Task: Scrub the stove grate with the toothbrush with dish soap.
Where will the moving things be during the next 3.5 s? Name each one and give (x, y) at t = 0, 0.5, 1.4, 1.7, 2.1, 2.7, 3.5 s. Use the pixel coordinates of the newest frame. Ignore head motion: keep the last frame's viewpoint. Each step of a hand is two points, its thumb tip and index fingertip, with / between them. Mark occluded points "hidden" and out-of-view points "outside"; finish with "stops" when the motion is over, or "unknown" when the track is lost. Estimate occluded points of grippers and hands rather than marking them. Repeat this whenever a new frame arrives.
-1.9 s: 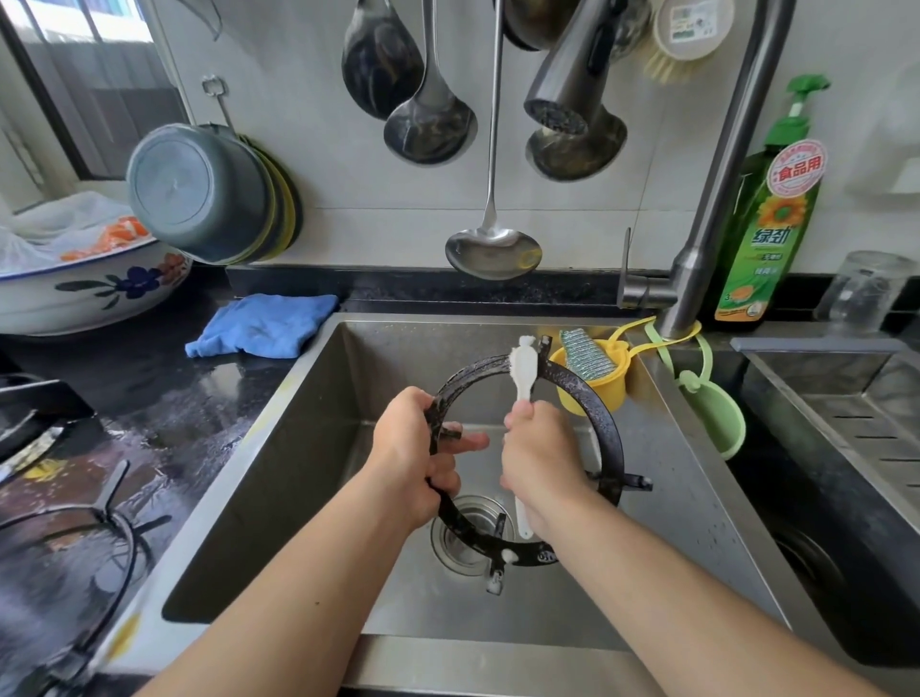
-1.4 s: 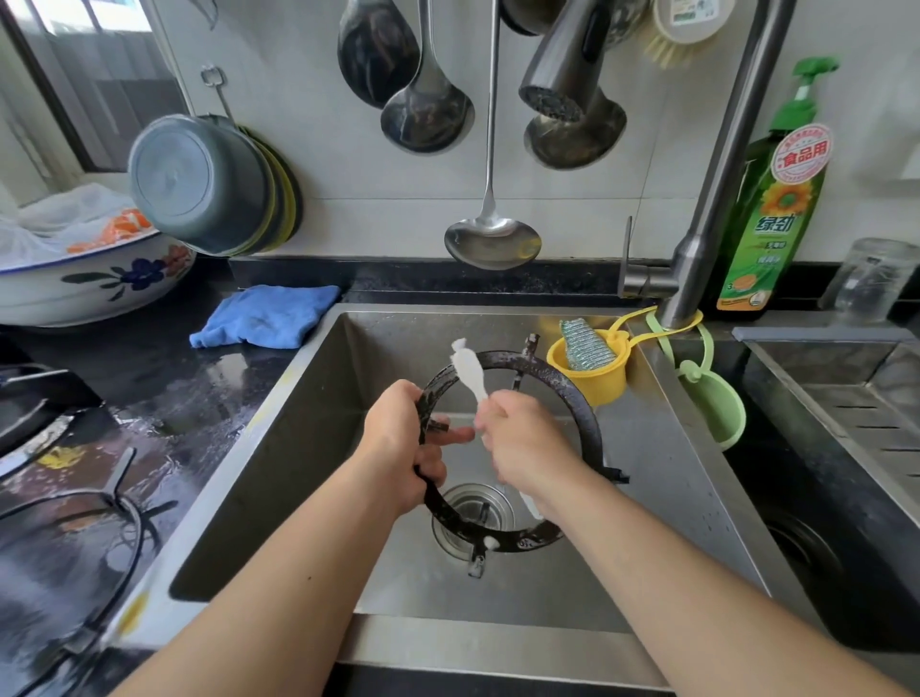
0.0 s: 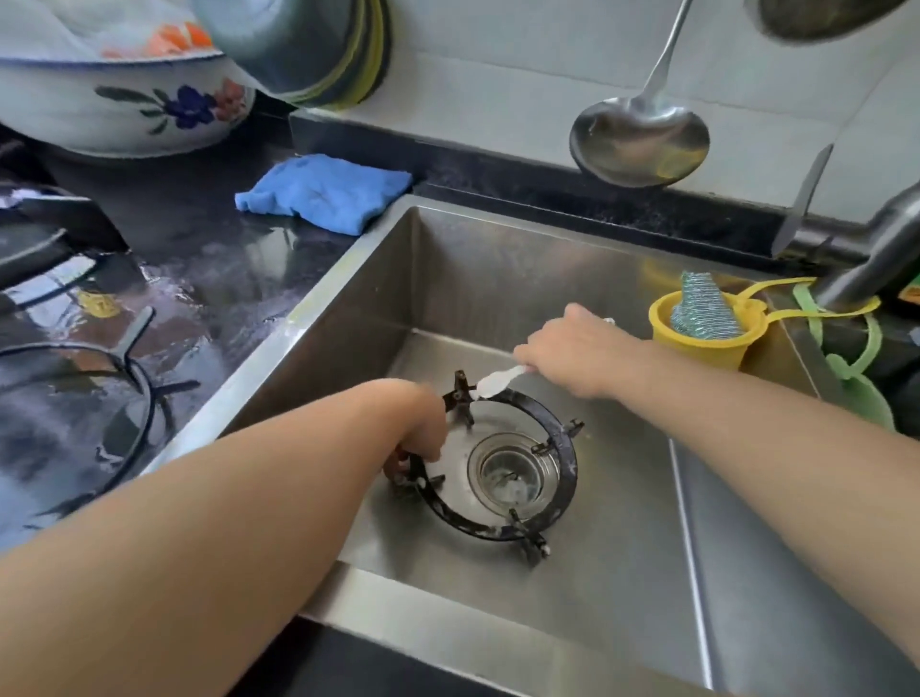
black round stove grate: (496, 464) (501, 464) (507, 471) (512, 451) (514, 452) (512, 445) (525, 474)
white toothbrush: (535, 365) (564, 375) (625, 484) (615, 470) (606, 496) (622, 452) (609, 436)
left hand: (433, 454)/(412, 442) (413, 450)/(410, 451) (430, 497)/(416, 465) (436, 490)/(409, 493) (441, 492)/(421, 484) (457, 497)/(437, 499) (439, 506)/(426, 505)
right hand: (551, 357)/(540, 369) (583, 357)/(579, 368) (653, 480)/(650, 490) (642, 478)/(638, 481) (622, 496)/(635, 506) (619, 450)/(636, 462) (611, 431)/(623, 434)

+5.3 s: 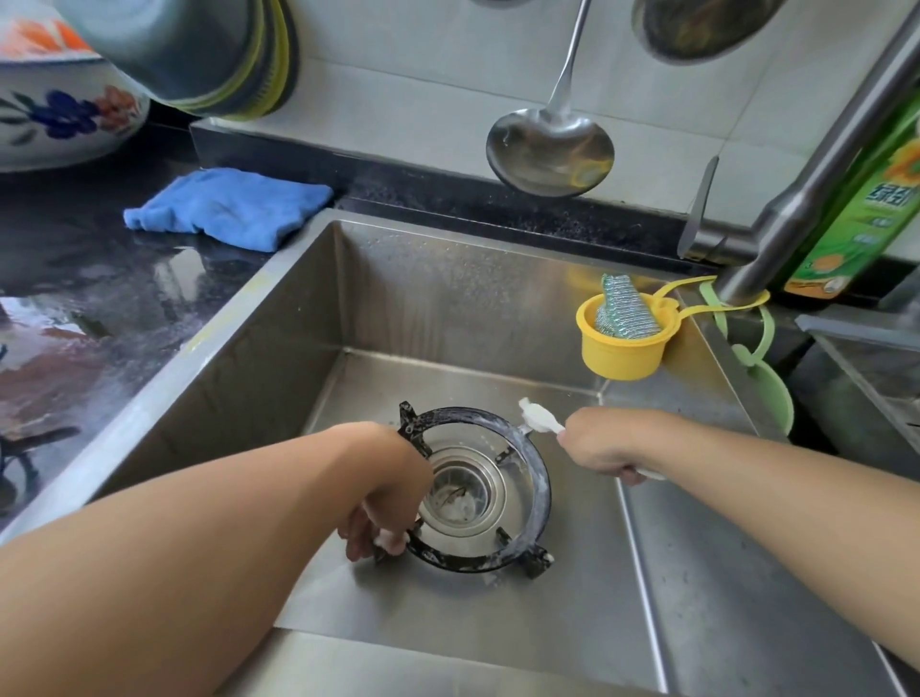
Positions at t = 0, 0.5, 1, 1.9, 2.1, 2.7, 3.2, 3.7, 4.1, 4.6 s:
black round stove grate: (470, 489) (512, 492) (498, 494) (486, 479) (496, 476) (495, 480) (481, 482) (477, 483) (477, 480) (466, 469)
white toothbrush: (578, 438) (559, 472) (594, 443) (560, 461) (560, 437) (568, 415) (558, 458) (573, 509) (577, 482) (570, 463)
left hand: (381, 545)/(352, 554) (438, 540)/(464, 517) (421, 520)/(431, 479) (430, 537)/(420, 512) (434, 543)/(460, 518) (422, 523)/(440, 495) (406, 511)/(403, 501) (395, 504)/(403, 481) (400, 515)/(409, 478) (403, 521)/(395, 480)
right hand: (613, 477)/(607, 474) (575, 474)/(570, 469) (599, 436)/(610, 434) (576, 458)/(577, 454) (580, 452)/(574, 446) (593, 435)/(601, 447) (587, 479)/(578, 471) (586, 499)/(606, 510) (603, 486)/(612, 495) (590, 471)/(595, 477)

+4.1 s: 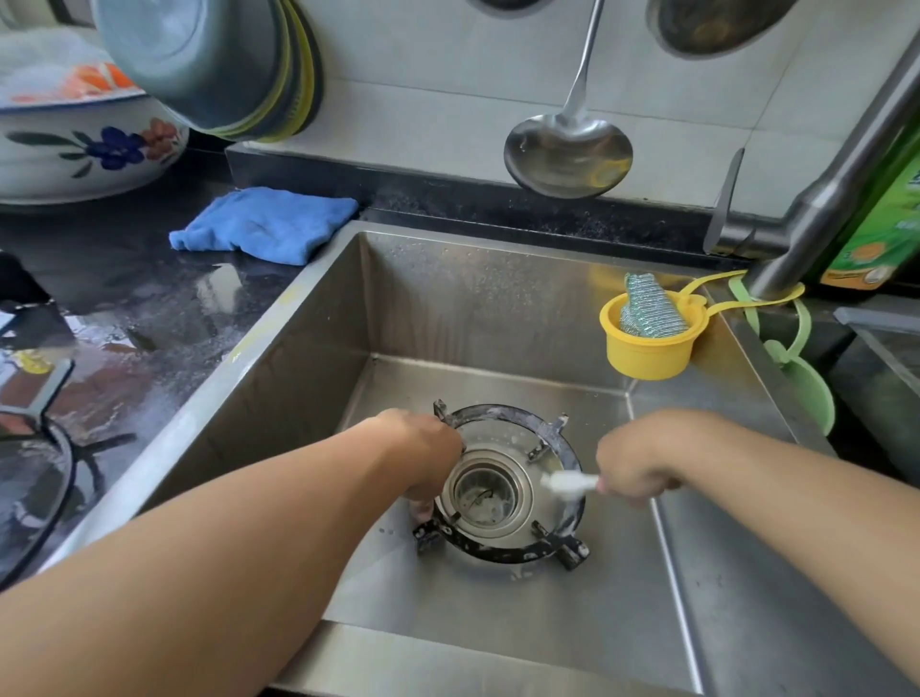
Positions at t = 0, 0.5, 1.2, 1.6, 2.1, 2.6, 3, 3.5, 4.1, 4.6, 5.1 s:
black round stove grate: (505, 481) (493, 470) (484, 471) (460, 478) (467, 480) (466, 477) (471, 473) (488, 477) (495, 476) (506, 476) (519, 463)
white toothbrush: (605, 483) (597, 464) (595, 483) (577, 437) (588, 431) (585, 456) (588, 441) (583, 479) (593, 459) (609, 455) (624, 435)
left hand: (430, 515)/(438, 479) (432, 522)/(424, 482) (440, 534)/(429, 496) (472, 555)/(477, 533) (483, 552)/(492, 531) (488, 544)/(467, 531) (495, 536)/(476, 526) (517, 545)/(503, 537) (420, 530)/(451, 473) (416, 546)/(439, 494) (494, 556)/(453, 506)
right hand: (632, 487)/(641, 496) (618, 472)/(624, 478) (635, 471)/(637, 476) (598, 445)/(583, 443) (616, 450)/(607, 443) (588, 452)/(600, 461) (615, 445)/(605, 436) (599, 469)/(593, 466) (619, 446)/(626, 458) (628, 452)/(624, 451) (641, 435)/(642, 437)

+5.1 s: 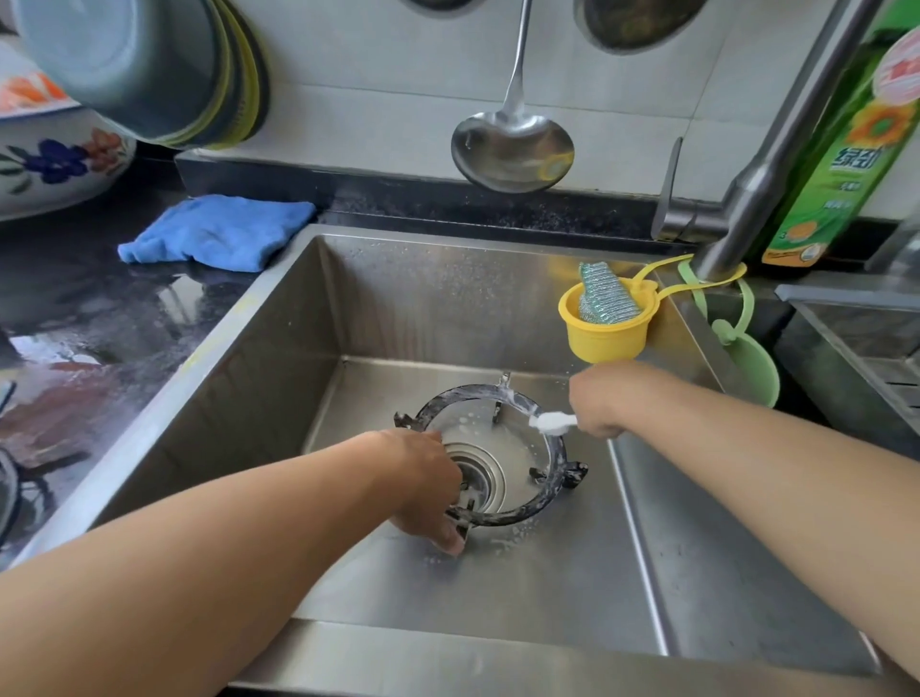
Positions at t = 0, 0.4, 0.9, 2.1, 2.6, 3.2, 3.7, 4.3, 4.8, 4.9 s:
black round stove grate: (487, 454) (487, 454) (460, 469) (458, 469) (461, 469) (478, 460) (484, 460) (500, 471) (482, 466) (480, 465)
white toothbrush: (586, 420) (599, 425) (569, 442) (568, 438) (553, 509) (577, 434) (580, 474) (572, 448) (576, 493) (569, 495)
left hand: (466, 545)/(427, 501) (471, 544)/(429, 501) (471, 561)/(447, 525) (449, 542)/(463, 520) (458, 543)/(450, 519) (404, 504)/(440, 481) (433, 520)/(433, 487) (436, 533)/(455, 506) (453, 531)/(448, 507) (462, 527)/(448, 503)
right hand: (603, 418)/(604, 420) (623, 434)/(617, 429) (602, 451)/(596, 446) (600, 450)/(595, 451) (576, 516)/(613, 526) (593, 438)/(592, 448) (595, 480)/(616, 487) (608, 443)/(608, 450) (602, 485)/(614, 496) (599, 486)/(608, 502)

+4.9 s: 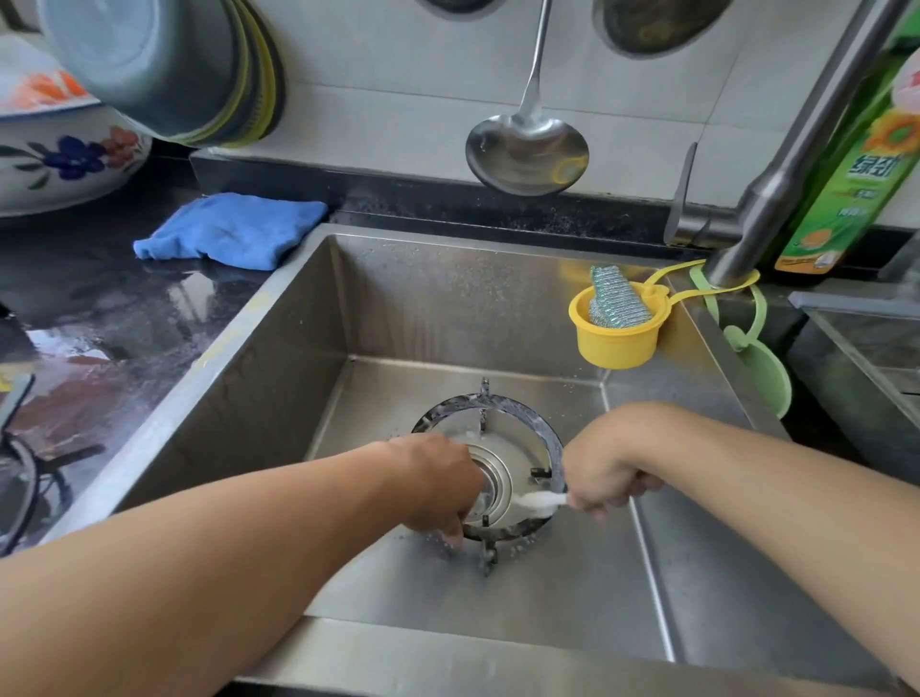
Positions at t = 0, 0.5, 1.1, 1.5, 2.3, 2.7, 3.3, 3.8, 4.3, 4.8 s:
white toothbrush: (576, 499) (550, 511) (538, 516) (567, 497) (483, 504) (479, 512) (535, 521) (542, 497) (550, 515) (562, 425)
left hand: (469, 529)/(455, 505) (498, 521)/(470, 494) (486, 523)/(463, 496) (423, 483)/(447, 483) (390, 447)/(422, 448) (390, 462)/(422, 465) (404, 456)/(426, 463) (438, 526)/(440, 501) (441, 521)/(439, 494) (448, 523)/(450, 496)
right hand: (607, 491)/(616, 507) (563, 502)/(580, 523) (564, 506)/(578, 526) (598, 486)/(611, 498) (488, 506)/(502, 514) (521, 507)/(514, 523) (552, 504)/(571, 524) (570, 498)/(564, 499) (587, 489)/(569, 499) (584, 434)/(579, 432)

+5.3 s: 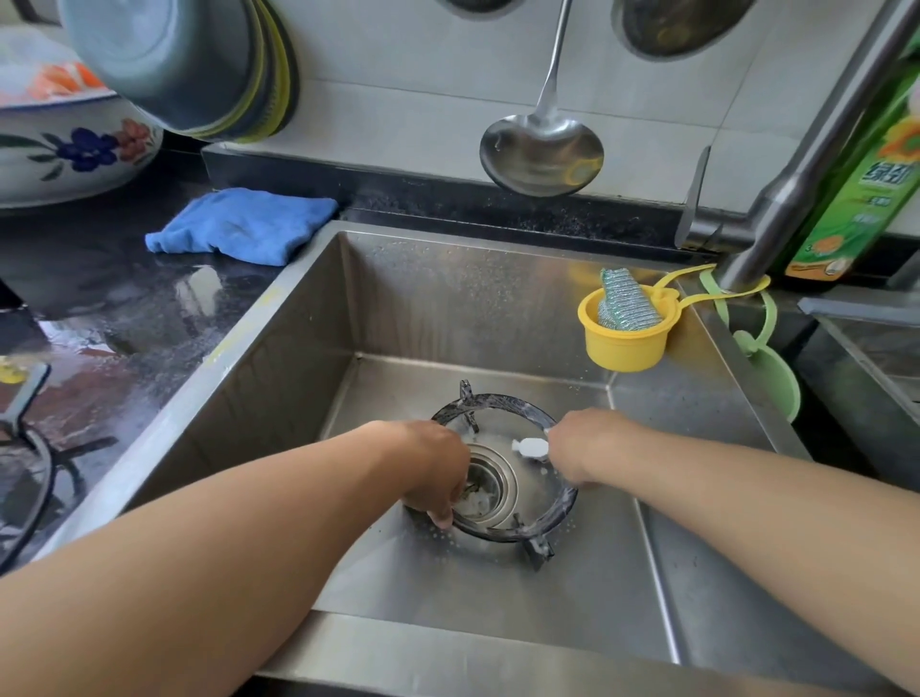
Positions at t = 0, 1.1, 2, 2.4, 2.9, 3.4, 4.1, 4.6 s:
black round stove grate: (499, 467) (502, 466) (501, 469) (475, 466) (439, 461) (443, 438) (447, 431) (453, 423)
white toothbrush: (561, 448) (571, 433) (595, 456) (620, 457) (583, 487) (576, 439) (604, 436) (571, 422)
left hand: (452, 522)/(449, 496) (455, 518)/(453, 477) (455, 520)/(451, 483) (401, 484)/(411, 464) (408, 492)/(404, 442) (461, 487)/(456, 492) (458, 470)/(455, 483) (475, 450)/(466, 468)
right hand: (577, 462)/(561, 442) (593, 454)/(582, 438) (647, 472)/(618, 454) (652, 460)/(664, 466) (598, 485)/(597, 496) (614, 444)/(584, 464) (632, 436)/(618, 435) (591, 427)/(583, 429)

